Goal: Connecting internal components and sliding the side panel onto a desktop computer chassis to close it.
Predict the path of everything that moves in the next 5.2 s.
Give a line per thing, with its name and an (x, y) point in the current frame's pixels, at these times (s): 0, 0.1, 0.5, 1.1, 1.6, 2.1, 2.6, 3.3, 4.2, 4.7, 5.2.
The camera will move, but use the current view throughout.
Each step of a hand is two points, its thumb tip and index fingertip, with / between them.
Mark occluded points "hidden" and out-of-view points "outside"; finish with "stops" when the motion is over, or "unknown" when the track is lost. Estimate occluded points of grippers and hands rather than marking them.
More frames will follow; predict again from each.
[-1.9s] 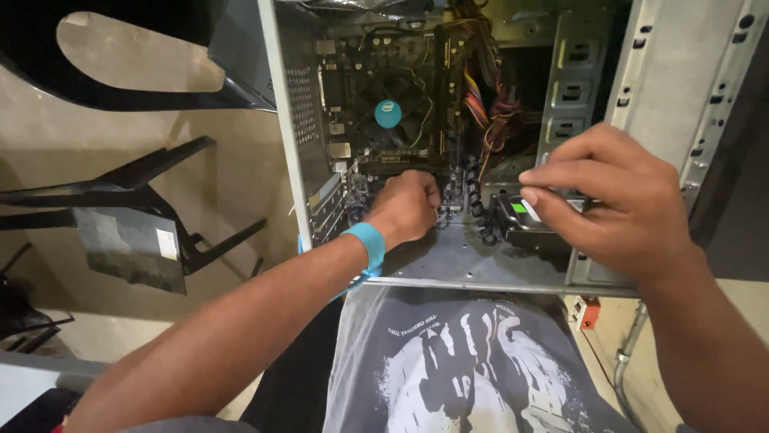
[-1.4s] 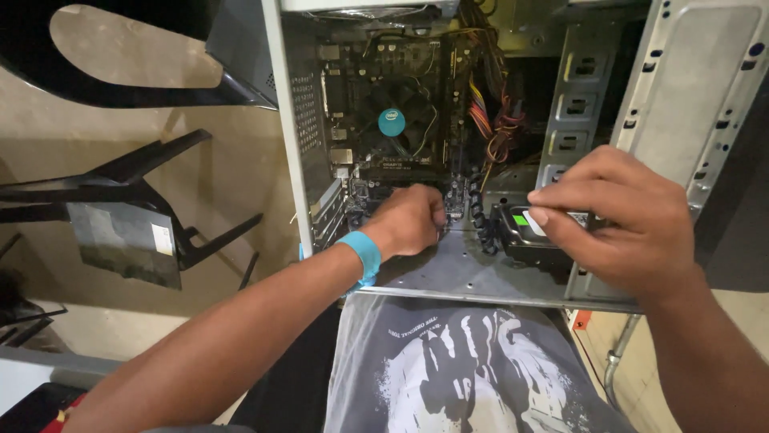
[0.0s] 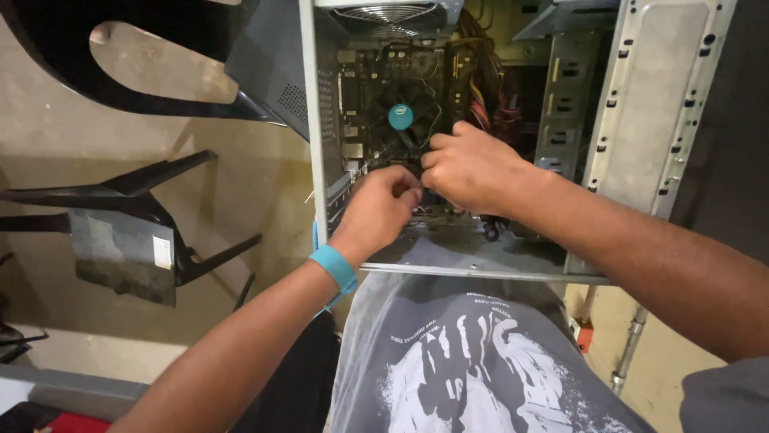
thin internal cable with connector: (424, 198) (426, 198) (435, 214) (446, 212) (451, 216) (451, 214) (452, 214) (449, 215) (446, 215) (452, 205) (443, 207)
left hand: (416, 192)/(419, 189) (422, 197)/(423, 188) (420, 211)/(417, 213) (431, 218)/(424, 218) (435, 223)/(428, 219) (439, 223)/(429, 218) (444, 215)/(432, 219) (439, 215)/(429, 218) (430, 216)/(437, 231) (449, 204)/(448, 197) (430, 194)/(436, 196)
right hand: (433, 183)/(443, 186) (431, 180)/(444, 184) (442, 176)/(463, 170) (534, 131)/(548, 144) (539, 142)/(558, 152) (544, 137)/(564, 151) (542, 138)/(562, 148) (545, 135)/(563, 152) (549, 141)/(568, 143) (546, 139)/(566, 151) (545, 139)/(564, 151)

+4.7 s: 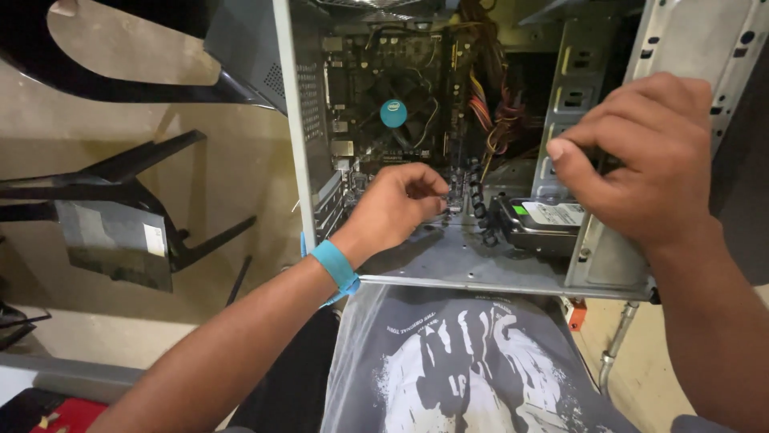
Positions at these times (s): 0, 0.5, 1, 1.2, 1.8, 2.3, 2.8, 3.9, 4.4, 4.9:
thin internal cable with connector: (447, 204) (437, 207) (448, 207) (450, 208) hidden hidden hidden hidden hidden (368, 241)
left hand: (444, 203)/(443, 196) (424, 192)/(430, 194) (427, 215)/(434, 218) (423, 212)/(424, 217) (431, 201)/(434, 209) (426, 208)/(427, 217) (439, 213)/(439, 211) (456, 197)/(449, 200) (451, 202)/(444, 204) (233, 224)/(229, 268)
right hand: (550, 140)/(572, 153) (549, 139)/(569, 152) (547, 140)/(567, 155) (548, 139)/(568, 156) (545, 140)/(568, 159) (544, 139)/(566, 157) (546, 139)/(565, 157) (551, 140)/(561, 154) (568, 138)/(576, 142) (584, 129)/(580, 134)

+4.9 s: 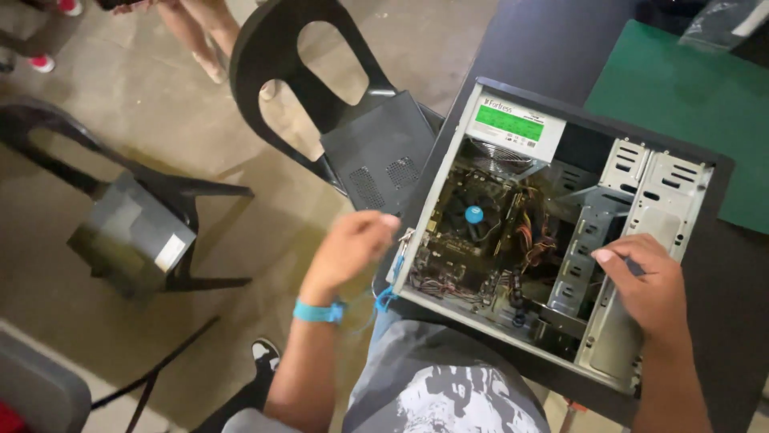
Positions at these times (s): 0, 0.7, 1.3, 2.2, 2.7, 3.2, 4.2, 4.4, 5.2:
desktop computer chassis: (555, 237) (551, 231) (508, 272) (517, 268) (517, 268) (540, 252) (559, 244) (553, 241) (536, 244)
left hand: (396, 218)/(376, 245) (408, 222)/(396, 188) (399, 262)/(408, 210) (392, 273)/(398, 231) (396, 260)/(401, 217) (411, 247)/(413, 209) (425, 245)/(421, 202) (426, 247)/(425, 205) (422, 246)/(426, 206)
right hand: (600, 255)/(596, 259) (615, 236)/(689, 222) (614, 302)/(668, 310) (588, 152)/(578, 148) (708, 121)/(691, 128) (648, 163)/(652, 154) unknown

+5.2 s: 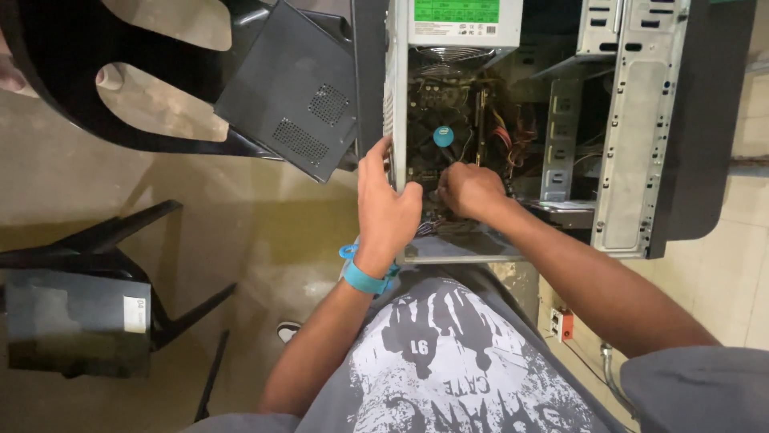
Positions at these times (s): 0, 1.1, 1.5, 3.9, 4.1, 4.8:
black vented side panel: (292, 94) (292, 94) (292, 94) (244, 79) (228, 50) (436, 123)
left hand: (409, 186)/(388, 138) (408, 186)/(386, 137) (408, 183)/(385, 137) (249, 156)/(260, 173) (243, 169)/(231, 154) (346, 279)/(335, 243)
right hand: (440, 191)/(445, 192) (438, 194)/(451, 200) (441, 194)/(454, 198) (659, 84)/(673, 92) (701, 74)/(683, 98) (594, 44)/(568, 62)

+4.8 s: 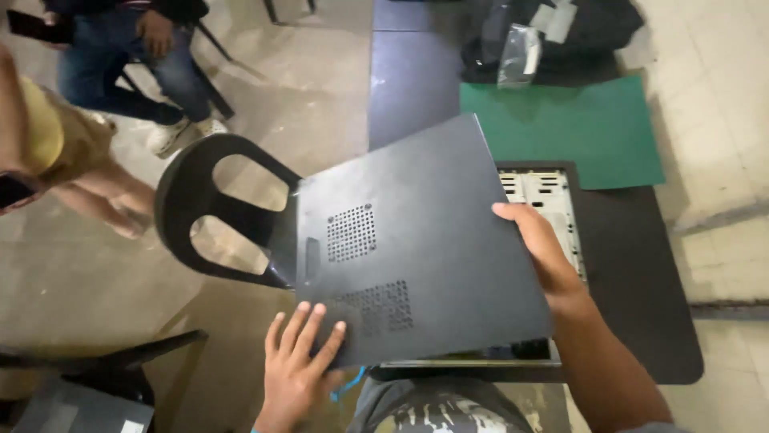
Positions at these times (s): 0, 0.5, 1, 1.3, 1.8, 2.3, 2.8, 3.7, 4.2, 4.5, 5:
desktop computer chassis: (529, 247) (529, 247) (529, 247) (529, 247) (529, 247) (529, 247) (529, 247) (489, 256) (493, 255) (497, 259) (503, 248)
black vented side panel: (418, 250) (466, 275) (479, 261) (490, 262) (486, 260) (490, 255) (492, 256) (485, 254) (489, 254) (491, 258) (497, 248)
left hand: (348, 360)/(343, 327) (365, 284)/(352, 264) (388, 259)/(378, 241) (394, 259)/(382, 245) (391, 251)/(378, 258) (394, 243)/(381, 244) (396, 246)/(380, 246) (387, 254)/(378, 235) (415, 266)/(385, 233) (421, 263)/(389, 229) (393, 290)/(381, 262)
right hand: (498, 205)/(491, 215) (560, 259)/(546, 275) (614, 235)/(616, 231) (603, 235)/(593, 231) (597, 235)/(592, 230) (597, 235)/(592, 230) (598, 234)/(593, 230) (574, 256)/(589, 240) (578, 241)/(590, 244) (582, 238)/(592, 241) (633, 237)/(622, 220)

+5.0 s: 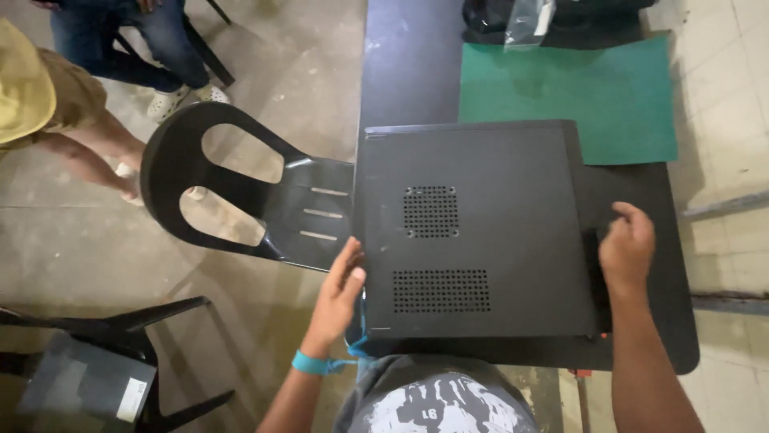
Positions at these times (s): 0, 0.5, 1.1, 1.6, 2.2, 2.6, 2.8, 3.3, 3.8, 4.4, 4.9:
small black thumbscrew: hidden hidden hidden hidden (342, 236) (343, 242) (351, 215) (367, 160) (368, 160) (367, 159) (364, 153)
left hand: (360, 271)/(352, 241) (375, 273)/(368, 238) (390, 140)/(362, 119) (396, 130)/(384, 126) (329, 240)/(341, 214) (337, 244)/(345, 232) (339, 182)/(346, 184) (362, 161)/(369, 162) (364, 165)/(369, 161) (363, 163)/(369, 161) (361, 158)/(365, 164)
right hand: (624, 224)/(615, 204) (486, 205)/(485, 192) (471, 211)/(465, 221) (463, 209)/(458, 218) (351, 240)/(354, 223) (350, 241)/(351, 222) (402, 195)/(408, 172) (556, 153)/(575, 144) (555, 155)/(569, 153) (554, 153)/(563, 156) (550, 156)/(560, 158)

